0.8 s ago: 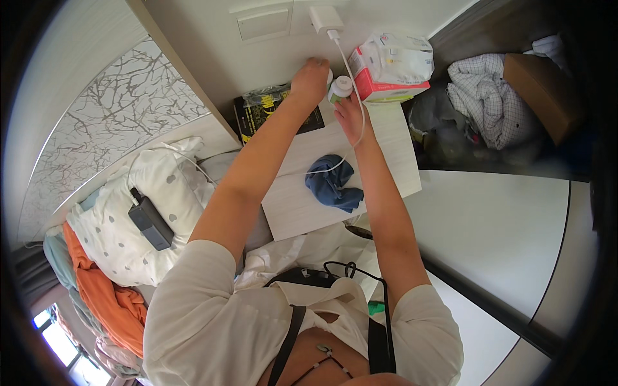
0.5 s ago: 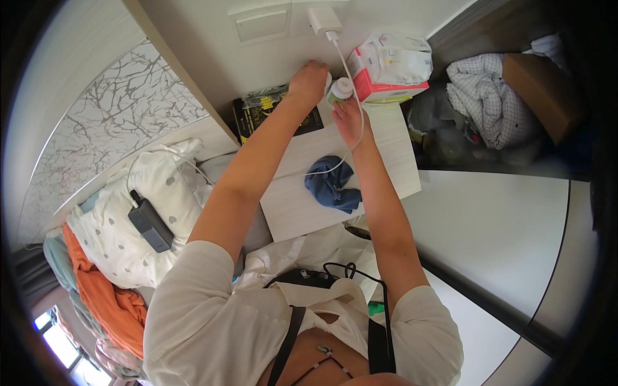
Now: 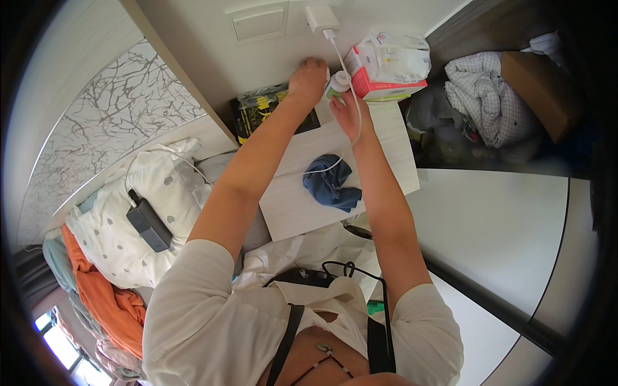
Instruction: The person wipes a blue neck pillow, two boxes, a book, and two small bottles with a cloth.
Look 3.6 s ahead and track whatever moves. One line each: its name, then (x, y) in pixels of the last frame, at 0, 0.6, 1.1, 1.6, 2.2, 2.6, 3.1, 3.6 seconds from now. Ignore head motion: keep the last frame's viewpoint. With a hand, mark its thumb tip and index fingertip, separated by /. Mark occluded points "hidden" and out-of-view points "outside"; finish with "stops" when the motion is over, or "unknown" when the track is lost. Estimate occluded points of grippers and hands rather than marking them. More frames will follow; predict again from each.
blue and grey neck pillow: hidden (202, 262) (202, 262) (202, 262) (202, 262) (202, 262) (202, 262) (216, 257)
left hand: (324, 81)/(320, 66) (310, 92)/(305, 70) (267, 142)/(252, 126) (272, 139)/(265, 123) (270, 178)/(273, 167) (234, 219)/(237, 209) (194, 265)/(192, 256) (209, 266)/(188, 251)
right hand: (341, 91)/(341, 85) (339, 87)/(340, 81) (336, 91)/(340, 86) (332, 96)/(333, 86) (361, 162)/(358, 152) (340, 192)/(336, 180) (267, 226)/(261, 214) (235, 252)/(225, 223)

